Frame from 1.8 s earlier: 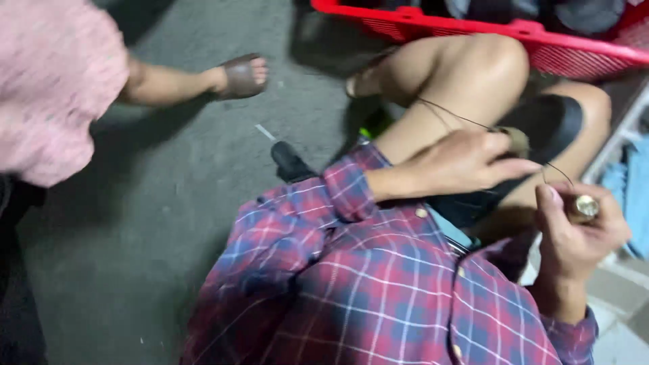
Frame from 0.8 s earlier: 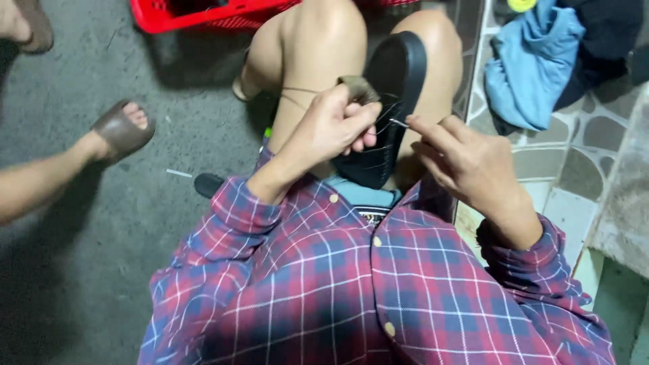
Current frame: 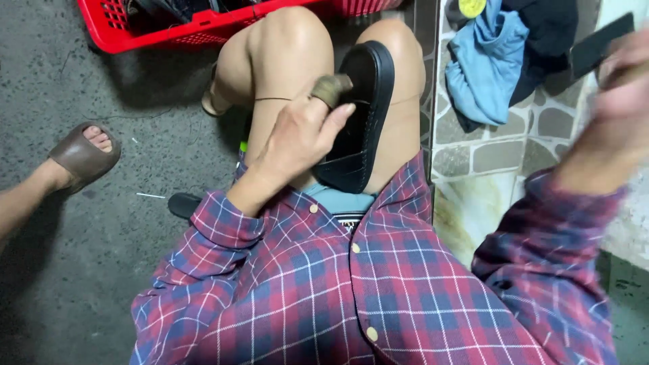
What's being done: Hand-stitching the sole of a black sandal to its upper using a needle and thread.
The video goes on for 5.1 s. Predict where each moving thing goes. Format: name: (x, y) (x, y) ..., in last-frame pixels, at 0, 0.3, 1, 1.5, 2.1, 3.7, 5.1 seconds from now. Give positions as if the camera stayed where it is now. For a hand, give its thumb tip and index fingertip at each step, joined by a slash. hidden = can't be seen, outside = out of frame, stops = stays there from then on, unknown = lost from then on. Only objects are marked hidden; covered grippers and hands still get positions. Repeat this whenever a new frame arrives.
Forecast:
black sandal: (361, 117) (362, 111) (357, 98) (368, 121) (346, 157) (366, 142) (370, 113)
wooden-handled stitching awl: (408, 112) (413, 104) (419, 95) (418, 103) (386, 109) (513, 82) (420, 114)
dark stitching thread: (284, 99) (281, 97) (276, 44) hidden hidden hidden (325, 98)
left hand: (351, 102)/(346, 87) (359, 116)/(336, 124) outside outside (271, 9)/(298, 60) (247, 55)/(267, 85) (392, 76)/(398, 32)

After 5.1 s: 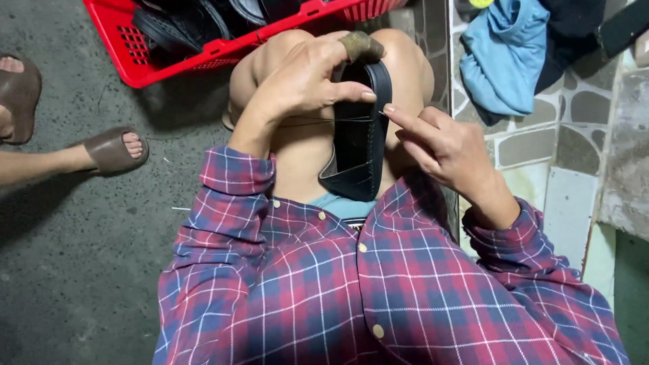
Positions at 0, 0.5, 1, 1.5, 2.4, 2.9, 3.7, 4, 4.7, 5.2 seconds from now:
wooden-handled stitching awl: (411, 124) (412, 120) (421, 118) (407, 108) (401, 109) (401, 112) (402, 111) (446, 119) (433, 134) (400, 142)
dark stitching thread: (314, 121) (317, 119) (315, 121) (316, 123) (347, 124) (358, 115) (356, 114) (397, 113) (300, 119) (286, 121)
left hand: (374, 94)/(378, 50) (376, 90)/(373, 53) (379, 89)/(365, 55) (377, 93)/(368, 52) (344, 127)/(338, 116) (358, 117)/(357, 115) (353, 125)/(351, 102) (370, 115)/(363, 89) (366, 134)/(361, 125) (362, 129)/(361, 133)
right hand: (406, 135)/(390, 109) (408, 131)/(391, 107) (416, 128)/(388, 103) (405, 123)/(384, 107) (403, 119)/(378, 102) (399, 122)/(379, 105) (394, 129)/(380, 104) (447, 137)/(411, 109) (396, 134)/(401, 123) (391, 152)/(390, 131)

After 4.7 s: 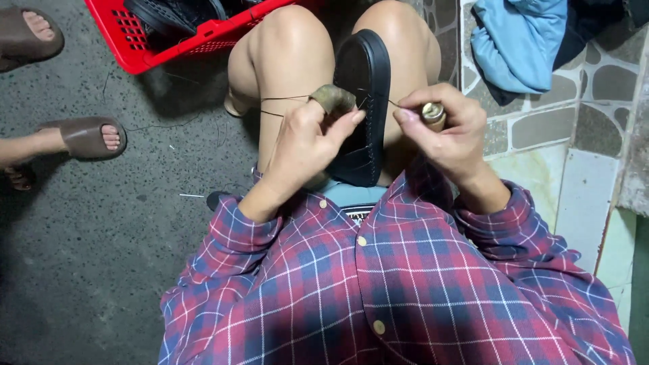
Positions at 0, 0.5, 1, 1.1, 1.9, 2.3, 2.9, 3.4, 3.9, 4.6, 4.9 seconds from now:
wooden-handled stitching awl: (433, 114) (397, 123) (542, 63) (530, 65) (418, 87) (415, 65) (446, 68) (410, 103) (418, 93) (403, 77) (401, 82)
dark stitching thread: (292, 98) (277, 100) (403, 83) (406, 76) (327, 75) (338, 42) (296, 75) (295, 90) (265, 80) (259, 77) (249, 80)
left hand: (360, 114)/(355, 105) (357, 108)/(356, 113) (339, 96)/(339, 100) (334, 91)/(333, 82) (306, 48)/(335, 39) outside (230, 44)/(246, 44) (268, 61)/(232, 8) (376, 112)/(353, 30) (380, 107)/(354, 31) (356, 103)/(339, 59)
right hand: (394, 115)/(399, 103) (387, 133)/(386, 111) (479, 74)/(469, 71) (502, 65)/(487, 66) (387, 112)/(385, 106) (379, 91)/(381, 92) (431, 80)/(417, 41) (405, 106)/(383, 81) (408, 105)/(381, 75) (391, 99)/(372, 79) (406, 89)/(372, 81)

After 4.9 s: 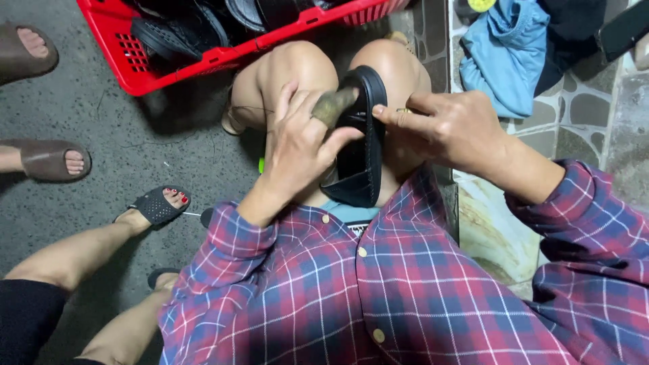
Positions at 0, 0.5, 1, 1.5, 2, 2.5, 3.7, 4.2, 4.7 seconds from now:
black sandal: (358, 137) (360, 141) (364, 137) (368, 145) (367, 136) (365, 141) (366, 140) (361, 143) (360, 133)
wooden-handled stitching awl: (404, 113) (404, 116) (425, 119) (446, 135) (410, 156) (400, 143) hidden (417, 108) (417, 93)
dark stitching thread: (262, 109) (273, 147) (278, 137) (292, 123) (290, 124) (283, 124) (404, 117) (345, 128) (274, 74)
left hand: (363, 133)/(348, 92) (361, 136)/(367, 127) (361, 128)/(357, 107) (360, 132)/(354, 124) (386, 138)/(376, 142) (364, 132)/(365, 135) (361, 127)/(346, 107) (343, 111)/(360, 109) outside/(342, 5)
right hand: (407, 118)/(377, 111) (404, 122)/(381, 116) (420, 129)/(390, 119) (423, 152)/(417, 121) (375, 163)/(380, 157) (395, 153)/(394, 139) unknown

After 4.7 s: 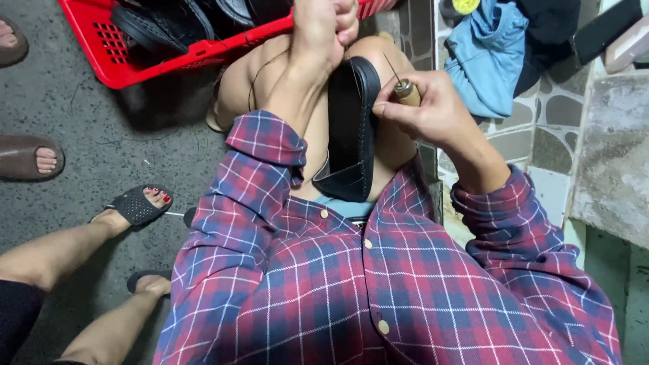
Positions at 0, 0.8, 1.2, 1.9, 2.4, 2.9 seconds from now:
wooden-handled stitching awl: (406, 90) (408, 126) (405, 123) (407, 106) (394, 107) (397, 111)
dark stitching thread: (264, 71) (284, 101) (338, 113) (257, 106) (262, 110) (272, 128)
left hand: outside/(331, 4) (115, 65)/(125, 86) (329, 116)/(308, 56) (377, 132)/(351, 67) (368, 136)/(346, 65) (354, 137)/(360, 133)
right hand: (372, 109)/(378, 110) (400, 135)/(382, 109) (398, 130)/(379, 105) (400, 117)/(374, 100) (382, 118)/(368, 103) (385, 118)/(371, 103)

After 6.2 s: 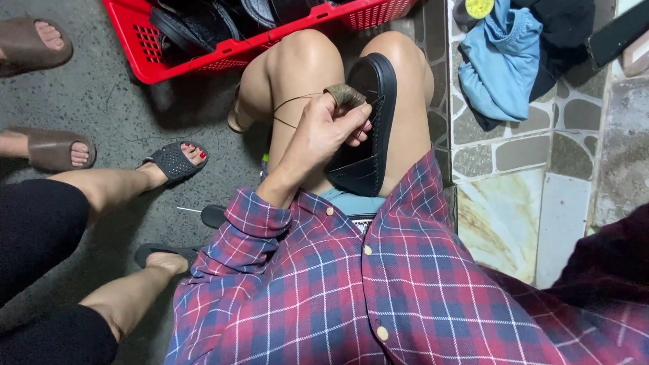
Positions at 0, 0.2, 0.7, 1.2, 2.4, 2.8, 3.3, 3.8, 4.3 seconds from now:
wooden-handled stitching awl: hidden (465, 87) (397, 118) (631, 62) (423, 69) (444, 61) (418, 105) (420, 100) (425, 87)
dark stitching thread: (294, 100) (293, 103) (289, 104) (409, 96) (361, 21) (295, 67) (306, 83) (272, 59) (272, 61)
left hand: (370, 107)/(369, 111) (366, 111)/(362, 115) (365, 106)/(364, 113) (361, 104)/(356, 73) unknown
right hand: (520, 88)/(532, 59) (457, 105)/(464, 81) (401, 130)/(406, 116) (629, 75)/(617, 61) (389, 93)/(387, 94) (408, 91)/(404, 91) (418, 112)/(395, 86) (417, 112)/(391, 85) (425, 103)/(388, 82)

